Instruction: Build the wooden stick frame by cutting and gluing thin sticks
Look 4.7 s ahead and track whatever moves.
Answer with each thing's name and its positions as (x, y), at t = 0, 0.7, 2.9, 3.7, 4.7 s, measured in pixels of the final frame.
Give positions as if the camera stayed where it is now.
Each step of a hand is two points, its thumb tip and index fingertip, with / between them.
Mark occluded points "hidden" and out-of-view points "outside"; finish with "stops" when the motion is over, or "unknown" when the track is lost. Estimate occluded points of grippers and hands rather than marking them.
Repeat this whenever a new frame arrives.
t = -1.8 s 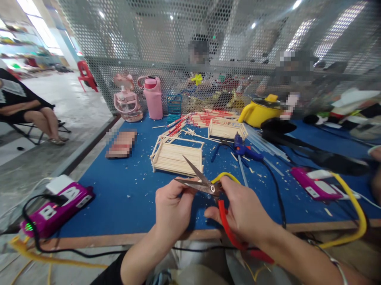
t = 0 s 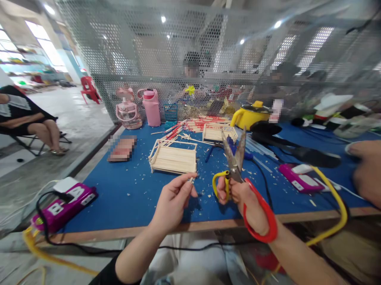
scissors with red and yellow handles: (236, 177) (231, 166) hidden (227, 192) (212, 197)
thin wooden stick: (192, 180) (172, 145) (168, 157) (184, 177) hidden
left hand: (191, 180)/(194, 175) (182, 144)/(181, 145) (189, 159)/(180, 161) (188, 178)/(194, 176) (195, 191)/(201, 199)
right hand: (235, 183)/(220, 190) (214, 167)/(220, 173) unknown

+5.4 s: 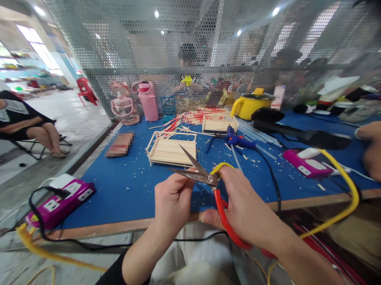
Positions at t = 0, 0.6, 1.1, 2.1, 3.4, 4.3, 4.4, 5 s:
left hand: (191, 179)/(200, 174) (192, 179)/(201, 174) (192, 181)/(201, 181) (194, 181)/(203, 189) (193, 176)/(197, 174) (194, 177)/(194, 175) stops
right hand: (204, 209)/(216, 188) (206, 208)/(217, 187) (223, 200)/(220, 193) (208, 208)/(220, 190) (218, 192)/(219, 187) (213, 196)/(214, 191) stops

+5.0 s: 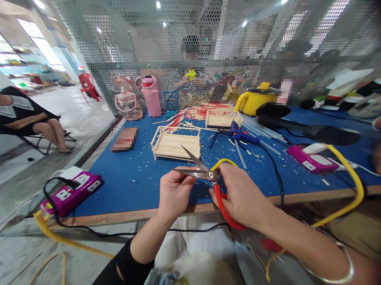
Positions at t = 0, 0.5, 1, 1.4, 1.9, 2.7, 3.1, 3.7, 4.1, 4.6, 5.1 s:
scissors with red and yellow handles: (214, 177) (225, 171) (229, 157) (218, 154) (223, 153) stops
thin wooden stick: hidden (188, 164) (186, 152) (185, 145) (198, 139) (198, 145) (197, 145) (198, 143) (197, 144) (210, 131) (259, 183)
left hand: (198, 173)/(200, 171) (191, 165)/(192, 166) (197, 131)/(192, 138) (198, 131)/(191, 138) (203, 124)/(197, 128) (200, 151)/(198, 151) (199, 150)/(197, 150) (198, 148)/(196, 152) (198, 150)/(195, 149) (197, 157)/(196, 142) (177, 151)/(181, 149)
right hand: (215, 187)/(220, 184) (217, 176)/(228, 186) (213, 153)/(227, 167) (218, 163)/(228, 161) (194, 135)/(201, 144) (196, 139)/(204, 145) (196, 138)/(203, 145) (197, 137)/(204, 145) (196, 136)/(202, 145) (208, 127)/(212, 134) (250, 170)/(250, 182)

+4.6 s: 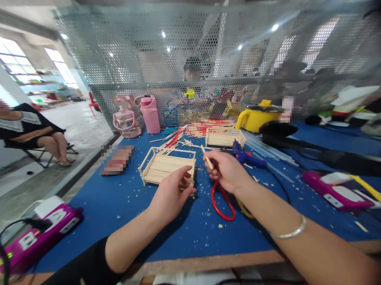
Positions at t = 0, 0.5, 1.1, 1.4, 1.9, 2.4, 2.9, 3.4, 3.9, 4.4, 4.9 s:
scissors with red and yellow handles: (224, 193) (224, 193) (224, 193) (221, 190) (247, 196) (220, 182) (200, 163) (188, 159) (199, 174) stops
thin wooden stick: (207, 158) (274, 243) (189, 237) (170, 217) (193, 163) (193, 177) (193, 174) (173, 158) (178, 161) hidden hidden
wooden stick frame: (167, 167) (169, 165) (168, 159) stops
left hand: (193, 186)/(192, 168) (170, 178)/(176, 174) (199, 234)/(211, 235) (172, 214)/(185, 219) (197, 161)/(198, 168) (188, 167)/(186, 170) (194, 178)/(195, 181) (173, 158)/(177, 161) (179, 162)/(184, 164) (182, 164)/(187, 174) (185, 169)/(191, 172)
right hand: (205, 153)/(209, 161) (259, 222)/(261, 236) (197, 260)/(193, 268) (220, 198)/(222, 191) (242, 207)/(233, 191) (209, 191)/(209, 174) (195, 173)/(195, 157) (178, 171)/(185, 153) (190, 191)/(202, 179) (188, 202)/(195, 170) (190, 208)/(197, 167)

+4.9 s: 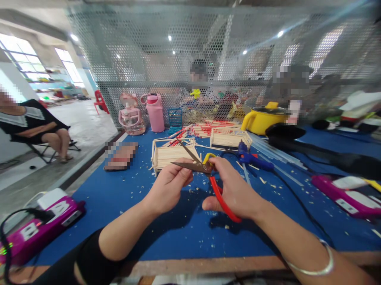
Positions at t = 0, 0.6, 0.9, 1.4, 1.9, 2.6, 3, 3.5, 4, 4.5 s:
scissors with red and yellow handles: (210, 172) (212, 176) (211, 178) (208, 175) (208, 173) (209, 174) (209, 174) (209, 175) (240, 150) (226, 173)
thin wooden stick: hidden hidden hidden hidden hidden hidden hidden hidden (176, 152) (181, 173)
left hand: (194, 165)/(199, 169) (197, 168)/(200, 177) (190, 166)/(192, 177) (191, 167)/(198, 174) (192, 168)/(198, 162) (194, 170)/(204, 171) (193, 170)/(198, 181) (189, 162)/(190, 179) (181, 151)/(183, 157) (187, 159)/(186, 158)
right hand: (197, 206)/(204, 165) (216, 187)/(212, 177) (213, 187)/(212, 183) (206, 186)/(207, 178) (197, 189)/(206, 171) (204, 181)/(210, 174) (203, 185)/(208, 175) (203, 184)/(208, 183) (227, 150)/(233, 168) (213, 178)/(235, 182)

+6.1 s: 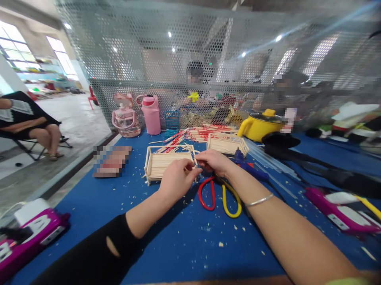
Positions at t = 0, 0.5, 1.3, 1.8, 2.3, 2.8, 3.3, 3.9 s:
thin wooden stick: (195, 162) (194, 157) (195, 158) (195, 159) (192, 156) (194, 169) (171, 208) (176, 185)
wooden stick frame: (170, 164) (170, 164) (170, 164) (170, 164) (170, 164) (170, 164) (161, 190) (178, 170)
left hand: (199, 169)/(194, 170) (200, 164)/(197, 169) (198, 164)/(199, 169) (199, 166)/(199, 168) (200, 165)/(197, 164) (194, 174)/(194, 177) (157, 215)/(154, 213) (165, 181)/(161, 180)
right hand: (194, 159)/(201, 163) (194, 159)/(200, 163) (192, 157)/(200, 162) (192, 157)/(200, 163) (193, 159)/(196, 163) (200, 165)/(192, 154) (184, 203)/(186, 196) (193, 193)/(195, 189)

